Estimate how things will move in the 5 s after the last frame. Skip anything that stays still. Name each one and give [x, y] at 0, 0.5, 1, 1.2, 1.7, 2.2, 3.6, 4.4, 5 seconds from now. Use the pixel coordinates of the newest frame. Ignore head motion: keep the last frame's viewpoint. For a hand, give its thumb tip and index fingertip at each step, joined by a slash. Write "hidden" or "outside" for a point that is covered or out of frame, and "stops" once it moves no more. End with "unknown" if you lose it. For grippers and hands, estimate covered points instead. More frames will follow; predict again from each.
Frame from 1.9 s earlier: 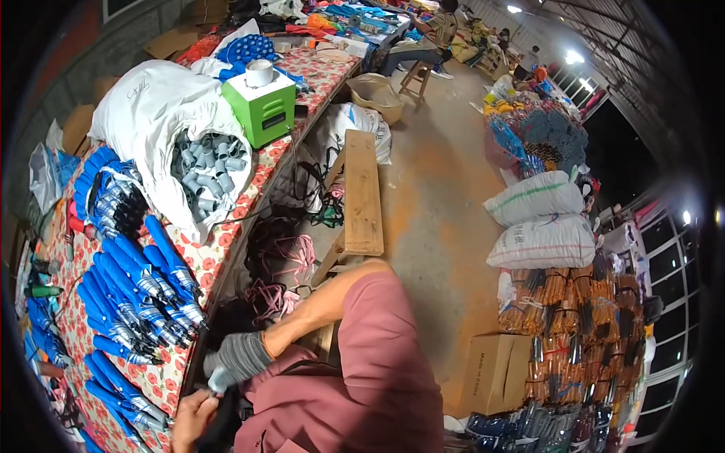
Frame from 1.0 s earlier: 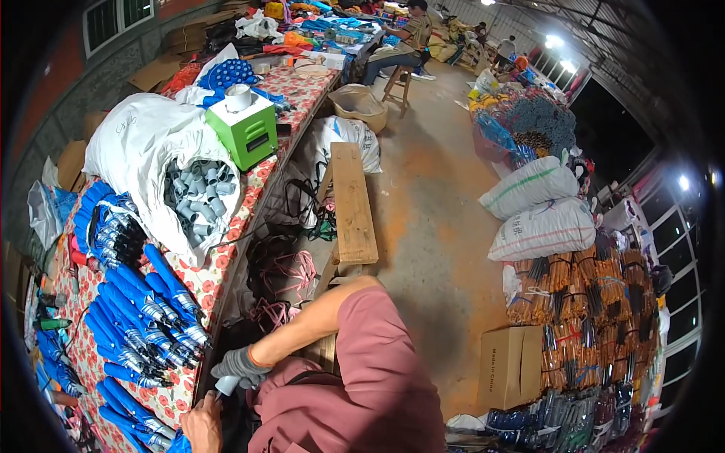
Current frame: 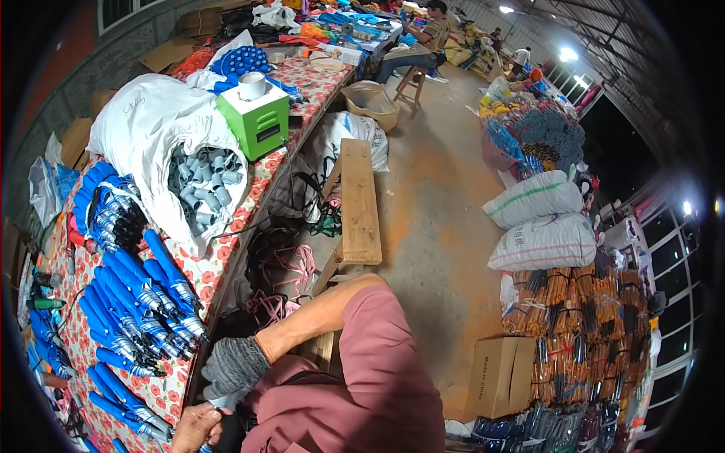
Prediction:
blue folded umbrella: hidden hidden outside [197, 452] outside outside [120, 400] [123, 409] [123, 409]
gray plastic umbrella handle: [224, 401] [228, 407] [188, 360] [166, 373] [217, 385] [216, 387] [163, 437] [155, 445] [155, 445]
blue folded umbrella: hidden hidden hidden [125, 365] [125, 365] [125, 365] [125, 365] [146, 393] [207, 406]
left hand: [222, 416]/[225, 418] [223, 417]/[230, 417] [195, 394]/[192, 399] [196, 394]/[201, 403] [214, 407]/[218, 414] [213, 407]/[207, 412] [145, 415]/[136, 405] [180, 385]/[175, 373] [192, 374]/[197, 367]
right hand: [230, 393]/[218, 383] [231, 398]/[218, 392] [200, 353]/[198, 353] [198, 321]/[189, 314] [226, 380]/[210, 378] [235, 385]/[220, 387] [150, 380]/[140, 371] [199, 398]/[198, 396] [209, 215]/[208, 207]

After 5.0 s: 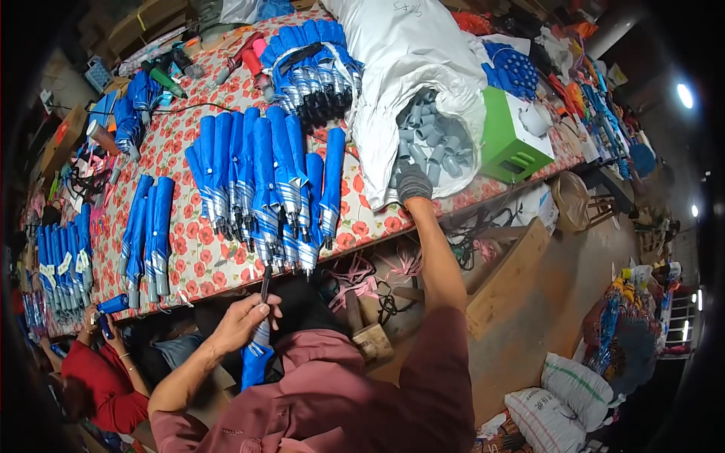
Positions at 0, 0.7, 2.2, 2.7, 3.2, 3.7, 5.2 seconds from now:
blue folded umbrella: [257, 345] [246, 367] [205, 371] [195, 364] [195, 363] [196, 371] [187, 388]
gray plastic umbrella handle: hidden [399, 191] [282, 296] [282, 291] [290, 316] [271, 337] [274, 351]
left hand: [271, 308]/[280, 302] [277, 314]/[289, 311] [269, 317]/[262, 318] [261, 315]/[253, 313] [266, 332]/[259, 331] [266, 337]/[262, 335] [267, 364]/[255, 361]
right hand: [402, 171]/[406, 162] [393, 204]/[398, 188] [300, 292]/[288, 270] [303, 288]/[288, 269] [302, 304]/[302, 306] [285, 349]/[266, 311] [277, 352]/[272, 339]

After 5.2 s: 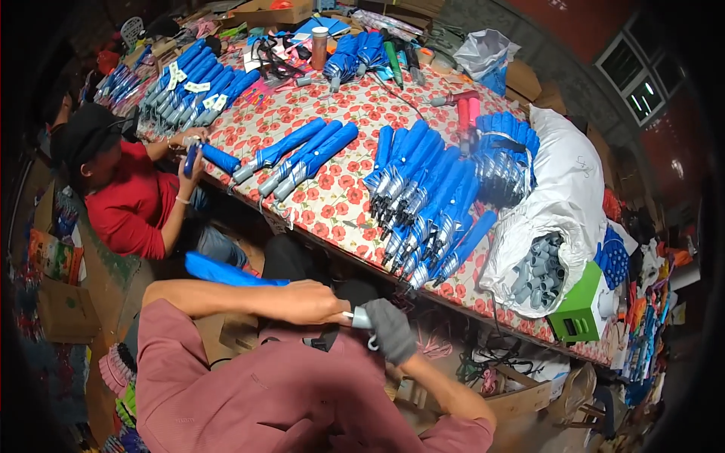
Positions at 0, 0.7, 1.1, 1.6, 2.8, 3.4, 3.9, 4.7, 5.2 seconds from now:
blue folded umbrella: [244, 279] [247, 278] [246, 261] [269, 266] [333, 165] stops
gray plastic umbrella handle: [361, 318] [356, 322] [363, 304] [342, 308] [295, 201] stops
gray plastic umbrella handle: hidden hidden hidden hidden hidden [342, 105] [369, 200] [385, 288] [396, 250]
left hand: [344, 323]/[330, 313] [345, 321]/[327, 318] [345, 302]/[331, 293] [325, 307]/[320, 296] [303, 88]/[304, 80] [337, 110]/[342, 99] [359, 209]/[374, 189] [396, 191]/[403, 190] [394, 229]/[396, 227]
right hand: [358, 321]/[363, 309] [375, 323]/[367, 302] [366, 303]/[366, 283] [343, 317]/[349, 299] [349, 234]/[359, 237] [346, 269]/[357, 258] [365, 229]/[384, 208] [367, 283]/[379, 278] [381, 242]/[389, 241]

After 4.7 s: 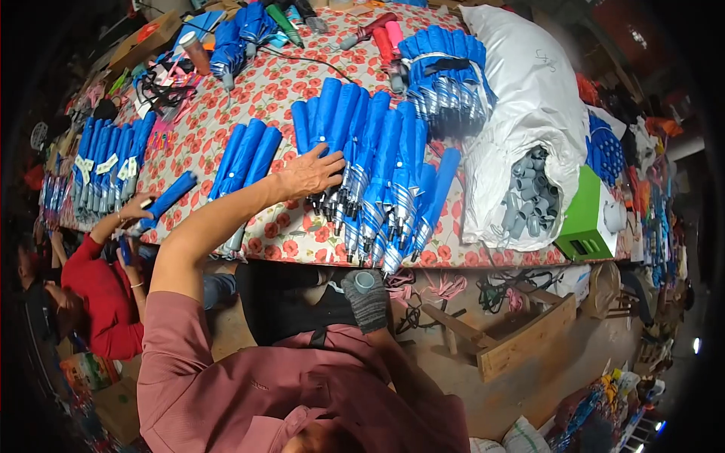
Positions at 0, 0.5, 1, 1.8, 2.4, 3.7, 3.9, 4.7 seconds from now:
gray plastic umbrella handle: [364, 281] [352, 252] [360, 326] [377, 326] [377, 321] [383, 308] [382, 305] [361, 295]
blue folded umbrella: [302, 134] [305, 151] [207, 237] [193, 307] [191, 311] [220, 309] [218, 306] [212, 303]
left hand: [331, 177]/[338, 172] [339, 233]/[339, 231] [284, 287]/[289, 278] [321, 339]/[321, 324] [332, 342]/[319, 333] [316, 320]/[335, 308] [319, 318]/[339, 306] [320, 310]/[333, 300]
right hand: [344, 283]/[353, 273] [331, 252]/[340, 246] [340, 335]/[347, 324] [356, 337]/[365, 311] [361, 332]/[365, 307] [388, 321]/[386, 291] [393, 315]/[390, 288] [374, 291]/[364, 301]

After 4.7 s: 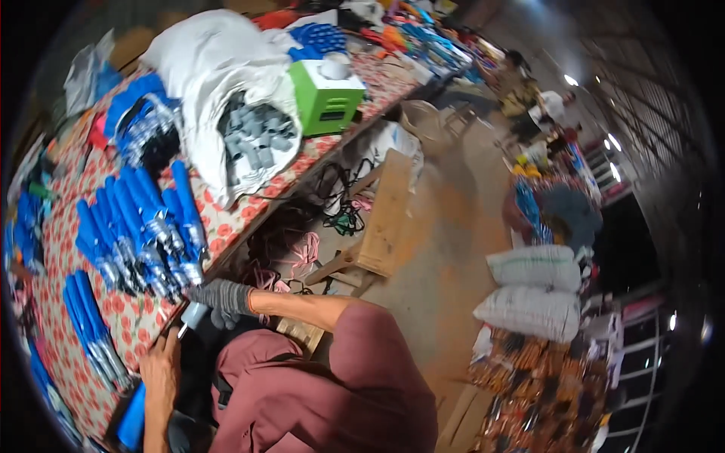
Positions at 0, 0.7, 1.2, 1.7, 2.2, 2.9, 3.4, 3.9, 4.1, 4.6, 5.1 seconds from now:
gray plastic umbrella handle: [195, 314] [202, 320] [206, 329] [197, 344] [208, 356] [207, 364] [204, 357] [198, 368] [200, 359] [194, 358] [191, 356]
blue folded umbrella: [135, 413] [144, 415] [150, 416] [146, 424] [149, 426] [146, 438] [139, 427] [143, 440] stops
left hand: [176, 348]/[174, 333] [182, 356]/[184, 343] [187, 358]/[189, 345] [190, 368]/[189, 356] [195, 380]/[195, 371] [198, 380]/[196, 378] [197, 379]/[193, 382] [189, 391]/[187, 391] [191, 381]/[186, 382] [187, 376]/[179, 377] [187, 371]/[180, 377]
right hand: [196, 302]/[205, 316] [208, 322]/[202, 315] [212, 326]/[207, 318] [203, 333]/[204, 329] [213, 356]/[202, 341] [212, 362]/[201, 352] [207, 376]/[200, 366] [198, 372]/[193, 358] [197, 357]/[195, 352] [203, 370]/[188, 359] [200, 352]/[186, 344]

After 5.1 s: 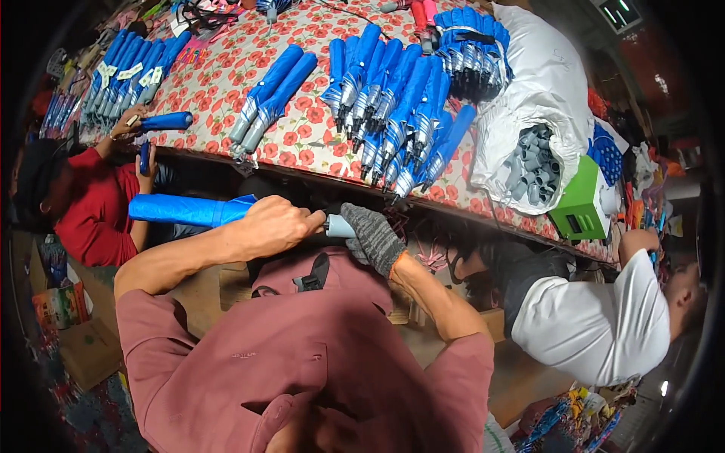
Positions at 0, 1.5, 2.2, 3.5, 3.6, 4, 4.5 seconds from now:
gray plastic umbrella handle: [339, 226] [210, 141] hidden [219, 124] stops
blue folded umbrella: [202, 212] [226, 94] [235, 95] stops
blue folded umbrella: [358, 68] [358, 68] [358, 68] [233, 148] [233, 157] [239, 203] [270, 248]
gray plastic umbrella handle: hidden hidden hidden [381, 174] [380, 186] [432, 191] [410, 199]
left hand: [318, 229]/[303, 224] [219, 124]/[223, 120] [312, 102]/[328, 93] [336, 158]/[340, 148] [332, 168]/[336, 156] [335, 213]/[323, 193] [370, 227]/[350, 222]
right hand: [340, 230]/[340, 212] [462, 178]/[465, 171] [497, 177]/[505, 176] [356, 176]/[373, 157] [358, 186]/[376, 166] [450, 182]/[431, 177] [426, 184]/[409, 184]

